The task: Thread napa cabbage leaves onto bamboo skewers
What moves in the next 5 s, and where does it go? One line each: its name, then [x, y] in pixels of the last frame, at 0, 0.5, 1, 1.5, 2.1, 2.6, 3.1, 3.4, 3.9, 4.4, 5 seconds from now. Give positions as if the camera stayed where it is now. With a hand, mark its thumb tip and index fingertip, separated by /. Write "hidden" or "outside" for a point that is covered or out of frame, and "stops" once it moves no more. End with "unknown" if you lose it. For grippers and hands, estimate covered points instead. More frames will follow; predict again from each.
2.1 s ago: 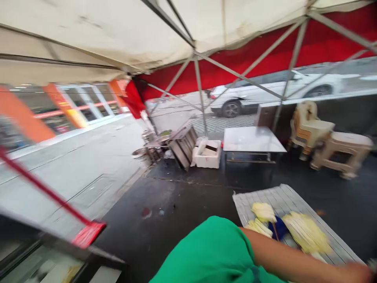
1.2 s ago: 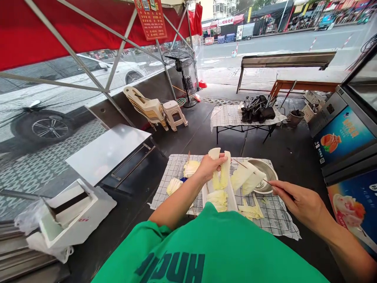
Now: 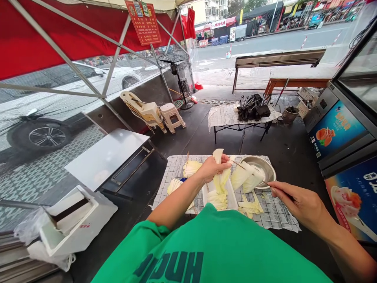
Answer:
bamboo skewer with cabbage leaves: [249, 175] [254, 177] [255, 178] [258, 180] [260, 181] [257, 180] [254, 178] [252, 178] [252, 176] [254, 176] [255, 175]
loose napa cabbage leaves: [221, 171] [226, 168] [228, 169] [231, 169] [233, 170] [230, 169] [229, 169] [229, 168] [229, 165] [233, 164] [234, 164]
left hand: [235, 165]/[228, 161] [238, 163]/[230, 159] [240, 165]/[232, 160] [244, 164]/[237, 162] [253, 168]/[241, 167] [250, 167]/[238, 166] [248, 167]/[237, 167] [249, 166]/[240, 167] [250, 167]/[245, 165] [239, 162]/[240, 156] [239, 156]/[243, 160]
right hand: [275, 191]/[267, 184] [280, 194]/[272, 186] [281, 192]/[275, 186] [288, 194]/[277, 191] [287, 194]/[276, 190] [281, 192]/[273, 188] [279, 193]/[270, 190] [277, 193]/[268, 191] [279, 192]/[269, 189] [281, 196]/[273, 194] [282, 193]/[275, 192]

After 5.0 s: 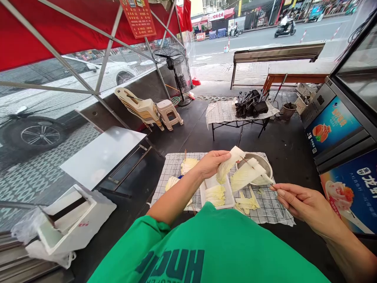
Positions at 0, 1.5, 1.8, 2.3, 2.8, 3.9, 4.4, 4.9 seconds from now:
bamboo skewer with cabbage leaves: [250, 173] [251, 174] [252, 170] [253, 162] [251, 162] hidden hidden [226, 166]
loose napa cabbage leaves: [229, 163] [234, 164] [221, 150] [248, 175] [233, 169] hidden hidden hidden
left hand: [234, 155]/[238, 158] [238, 156]/[241, 159] [224, 144]/[223, 147] [252, 171]/[249, 159] [241, 160]/[239, 168] [233, 178]/[230, 182] [228, 168]/[223, 176] [227, 171]/[227, 177]
right hand: [276, 191]/[270, 190] [278, 187]/[266, 187] [278, 185]/[268, 184] [251, 175]/[249, 175] [245, 188]/[237, 187] unknown

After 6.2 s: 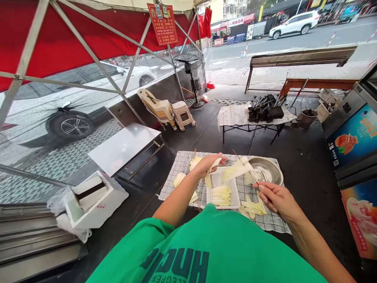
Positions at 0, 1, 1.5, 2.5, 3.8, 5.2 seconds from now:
bamboo skewer with cabbage leaves: [242, 170] [254, 179] [334, 229] [319, 189] [280, 176] [305, 208]
loose napa cabbage leaves: [212, 169] [222, 177] [236, 194] hidden [234, 189] [274, 181]
left hand: [225, 153]/[227, 161] [238, 174]/[239, 166] [262, 187]/[253, 188] [310, 176]/[313, 176] [251, 180]/[242, 178] [285, 179]/[283, 182]
right hand: [257, 185]/[250, 185] [271, 184]/[270, 190] [331, 202]/[320, 213] [300, 177]/[292, 188] [290, 175]/[286, 185] [332, 221]/[319, 219]

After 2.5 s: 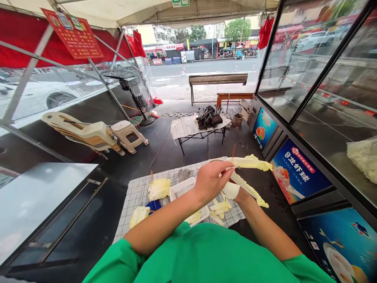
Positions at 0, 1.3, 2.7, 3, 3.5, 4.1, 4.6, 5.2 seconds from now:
bamboo skewer with cabbage leaves: [243, 175] [223, 173] [242, 191] [243, 192] [242, 192] [242, 195] [240, 198] [239, 199]
loose napa cabbage leaves: hidden [187, 203] [216, 181] [216, 176] [215, 175] [217, 177] stops
left hand: [232, 169]/[235, 168] [200, 188]/[192, 189] [221, 176]/[224, 178] [219, 170]/[223, 178] [218, 169]/[221, 177] [220, 172]/[222, 181] [222, 172]/[227, 179] [221, 171]/[225, 183]
right hand: [230, 171]/[230, 181] [228, 169]/[229, 178] [255, 194]/[252, 195] [256, 195]/[252, 197] [255, 193]/[252, 198] [255, 197]/[253, 200] [255, 194]/[255, 204] [254, 193]/[257, 205]

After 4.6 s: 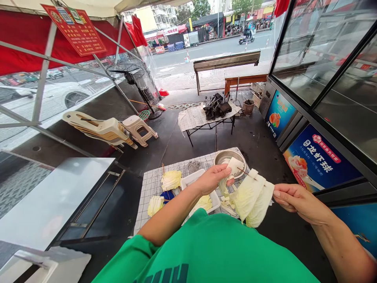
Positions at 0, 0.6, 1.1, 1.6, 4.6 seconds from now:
bamboo skewer with cabbage leaves: [254, 195] [253, 196] [249, 194] [244, 192] [195, 200]
left hand: [234, 168]/[240, 175] [233, 168]/[238, 179] [235, 167]/[233, 180] [233, 165]/[239, 173] unknown
right hand: [273, 192]/[273, 202] [272, 192]/[275, 203] [270, 193]/[272, 203] [266, 193]/[268, 204] [196, 192]/[194, 192]

